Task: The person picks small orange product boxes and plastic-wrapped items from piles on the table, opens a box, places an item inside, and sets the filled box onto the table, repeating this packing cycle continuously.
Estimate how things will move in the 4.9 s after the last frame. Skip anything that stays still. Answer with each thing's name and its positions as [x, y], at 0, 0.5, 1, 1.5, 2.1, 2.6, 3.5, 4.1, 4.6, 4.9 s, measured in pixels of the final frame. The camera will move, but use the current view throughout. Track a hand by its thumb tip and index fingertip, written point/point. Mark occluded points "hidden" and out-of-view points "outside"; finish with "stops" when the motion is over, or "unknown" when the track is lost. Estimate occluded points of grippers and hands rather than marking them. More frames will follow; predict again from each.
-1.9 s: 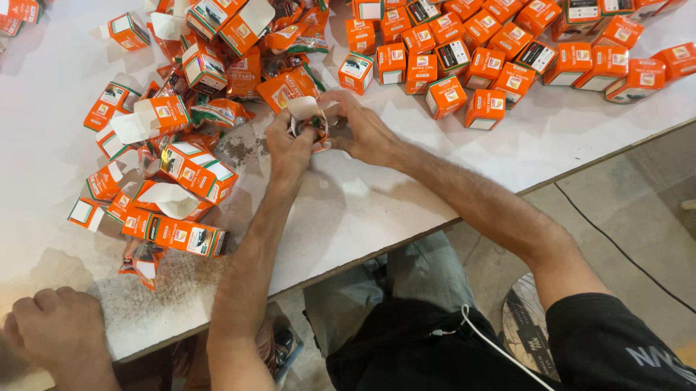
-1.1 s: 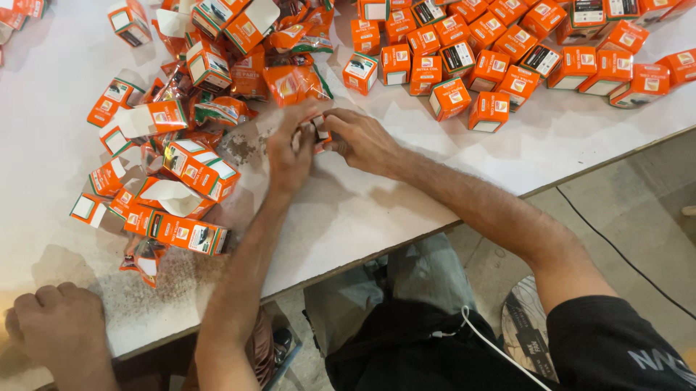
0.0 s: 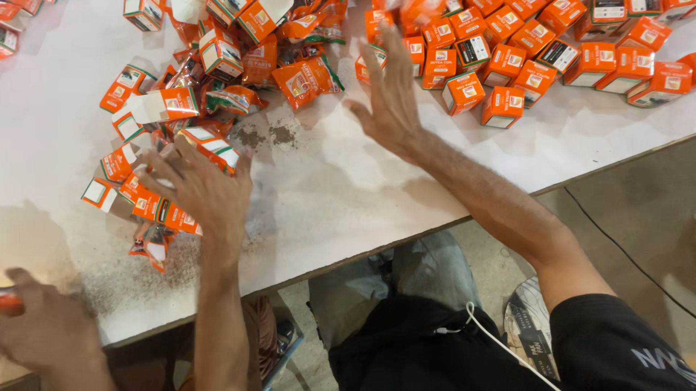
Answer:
small orange product box: [212, 150] [316, 143] [343, 106] [341, 121] [337, 121] [323, 122] [338, 120] [340, 119] [345, 86] hidden
small orange product box: [192, 181] [192, 181] [192, 181] [192, 181] [192, 181] [192, 181] [192, 181] [192, 181] [192, 181] [241, 158]
orange plastic-wrapped item: [307, 80] [307, 80] [316, 76] [332, 118] [333, 120] [326, 125] hidden hidden hidden hidden
left hand: [248, 156]/[186, 135] [313, 148]/[294, 117] [317, 96]/[318, 71] [337, 133]/[327, 108] [330, 121]/[311, 104] [310, 128]/[316, 114] [327, 124]/[327, 118] [334, 131]/[333, 124] [315, 146]/[301, 112] [257, 171]/[227, 146]
right hand: [348, 99]/[363, 45] [342, 142]/[318, 111] [346, 127]/[347, 94] [342, 146]/[342, 124] [341, 150]/[334, 107] [342, 143]/[326, 113] [336, 141]/[343, 107] [336, 139]/[342, 102] [358, 108]/[351, 62] [341, 102]/[356, 44]

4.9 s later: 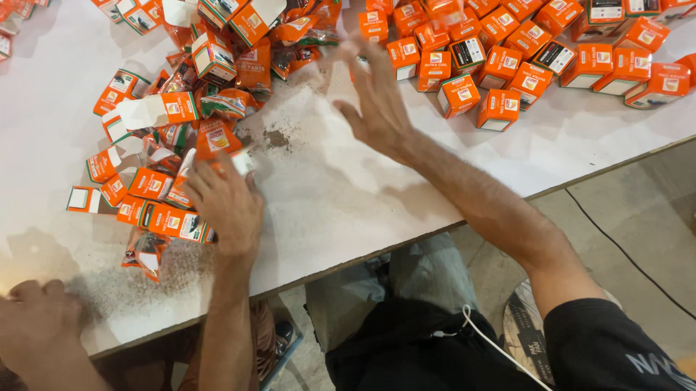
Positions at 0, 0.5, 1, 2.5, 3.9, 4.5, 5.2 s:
small orange product box: [231, 165] [330, 105] [338, 110] [337, 116] [324, 118] [329, 123] hidden
orange plastic-wrapped item: [229, 103] [229, 103] [257, 117] [314, 111] [319, 124] hidden hidden
left hand: [252, 176]/[220, 150] [324, 125]/[310, 124] [265, 132]/[255, 106] [308, 102]/[293, 86] [312, 115]/[313, 104] [326, 128]/[322, 117] [229, 64]/[184, 45]
right hand: [335, 105]/[349, 47] [324, 145]/[326, 88] [334, 139]/[327, 99] [330, 144]/[328, 104] [335, 143]/[324, 123] [331, 143]/[341, 107] [355, 81]/[380, 26]

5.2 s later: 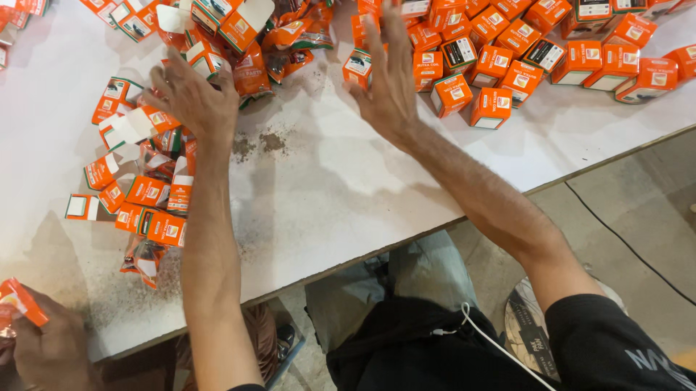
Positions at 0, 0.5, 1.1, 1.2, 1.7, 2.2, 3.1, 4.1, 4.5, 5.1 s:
small orange product box: [207, 62] [329, 94] [332, 124] [339, 124] [333, 123] [320, 125] [321, 125] hidden hidden hidden
small orange product box: [214, 11] hidden hidden hidden hidden hidden hidden [309, 75] [329, 97] [339, 123]
orange plastic-wrapped item: [251, 74] [251, 74] [301, 127] [321, 117] [322, 121] [318, 126] hidden hidden hidden hidden
orange plastic-wrapped item: hidden hidden [284, 62] [284, 62] [284, 62] [284, 62] [284, 62] [284, 62] [291, 58] [323, 118]
left hand: [224, 69]/[178, 50] [286, 110]/[277, 74] [306, 126]/[288, 112] [322, 129]/[312, 114] [320, 119]/[316, 112] [313, 116]/[311, 115] [318, 133]/[315, 121] [308, 88]/[284, 70] [303, 78]/[290, 60] [326, 125]/[316, 120]
right hand: [349, 82]/[372, 27] [323, 115]/[326, 82] [329, 145]/[323, 110] [332, 146]/[323, 112] [326, 149]/[322, 113] [323, 149]/[319, 104] [322, 148]/[334, 111] [326, 102]/[321, 78] [331, 122]/[333, 80] [331, 146]/[321, 117]

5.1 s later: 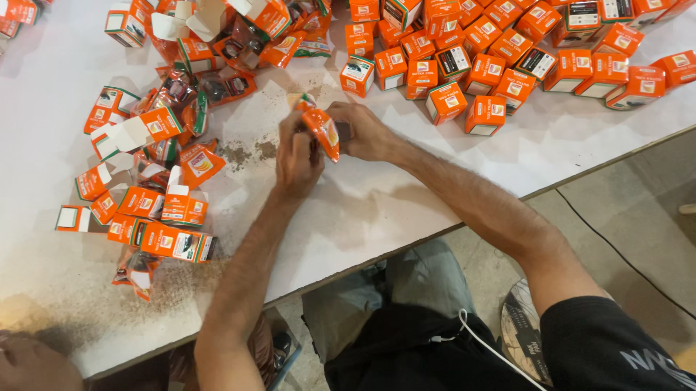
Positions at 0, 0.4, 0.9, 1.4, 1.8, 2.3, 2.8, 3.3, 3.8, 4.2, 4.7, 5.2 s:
small orange product box: [335, 130] [327, 129] [314, 130] [312, 131] [318, 132] [320, 131] [381, 24] stops
small orange product box: [153, 126] [153, 126] [153, 126] [153, 126] [153, 126] [153, 126] [137, 123] [305, 133] [308, 119] [327, 127] [321, 128] [308, 131]
orange plastic-wrapped item: [200, 164] [200, 164] [200, 164] [200, 164] [200, 164] [200, 164] [200, 164] [200, 164] [215, 150] [304, 118] [314, 129] [308, 133]
left hand: [322, 133]/[312, 128] [317, 137]/[314, 124] [311, 123]/[295, 114] [297, 123]/[305, 126] [316, 141]/[315, 123] [322, 150]/[316, 141] [220, 124]/[167, 114] [298, 137]/[287, 104] [238, 156]/[204, 130] [306, 135]/[296, 119] [309, 121]/[301, 110] [290, 130]/[299, 118]
right hand: [327, 153]/[317, 125] [323, 156]/[318, 124] [322, 152]/[317, 109] [323, 151]/[317, 125] [323, 150]/[332, 116] [321, 154]/[325, 113] [320, 118]/[331, 61] [306, 159]/[302, 122] [326, 138]/[314, 104] [330, 145]/[318, 113] [327, 147]/[317, 109] [331, 146]/[309, 123]

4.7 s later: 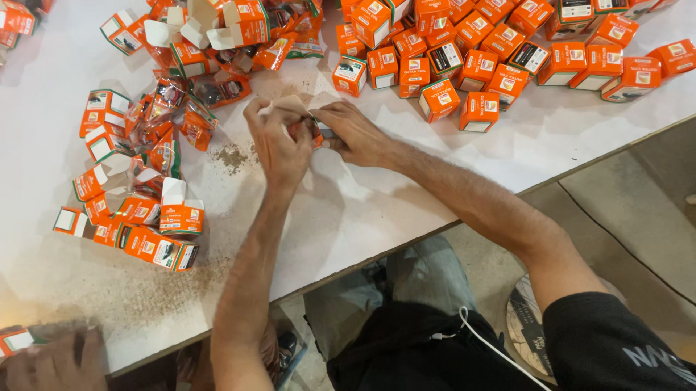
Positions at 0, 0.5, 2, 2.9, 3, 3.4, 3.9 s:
small orange product box: [315, 128] [303, 131] [393, 34] [388, 57] stops
small orange product box: [182, 216] [182, 216] [171, 200] [307, 133] [308, 133] [324, 133] [309, 137]
orange plastic-wrapped item: [197, 125] [197, 125] [197, 125] [254, 126] [261, 131] [311, 132] [307, 132]
left hand: [303, 121]/[296, 111] [285, 131]/[293, 119] [210, 188]/[180, 175] [265, 136]/[251, 117] [276, 138]/[258, 128] [310, 139]/[303, 123] [303, 125]/[284, 110]
right hand: [323, 147]/[311, 109] [327, 146]/[304, 123] [315, 118]/[320, 72] [314, 155]/[308, 118] [317, 157]/[310, 122] [318, 157]/[311, 120] [318, 157]/[310, 110]

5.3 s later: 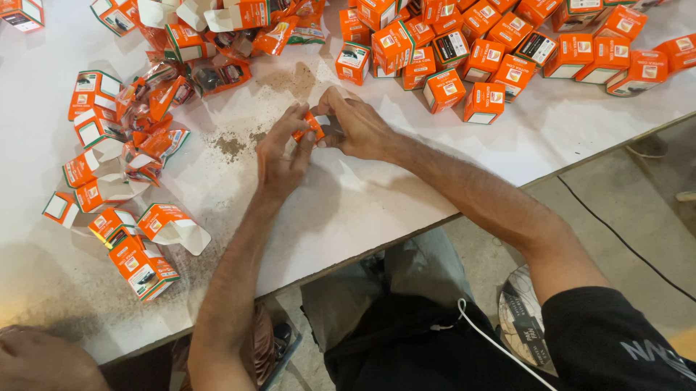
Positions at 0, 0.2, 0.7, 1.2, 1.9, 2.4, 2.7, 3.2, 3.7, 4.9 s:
small orange product box: [311, 127] [316, 128] [355, 88] [402, 40] stops
small orange product box: [248, 12] [248, 12] [248, 12] [325, 71] [313, 118] [326, 126] [324, 129] [311, 127] [307, 127] [316, 128]
orange plastic-wrapped item: [275, 37] [275, 37] [275, 37] [275, 37] [261, 111] [304, 119] [308, 123] [308, 126] [305, 128] hidden
left hand: [311, 134]/[308, 124] [315, 141]/[311, 133] [275, 85]/[254, 52] [294, 65]/[295, 45] [266, 137]/[252, 101] [295, 134]/[288, 127] [311, 132]/[305, 118] [299, 115]/[293, 111] [290, 118]/[297, 118] [313, 133]/[307, 131]
right hand: [318, 146]/[325, 108] [319, 147]/[321, 108] [326, 68]/[360, 4] [323, 90]/[338, 38] [324, 140]/[311, 88] [318, 150]/[313, 120] [320, 153]/[313, 119] [320, 148]/[313, 103] [324, 145]/[306, 112] [315, 147]/[312, 106]

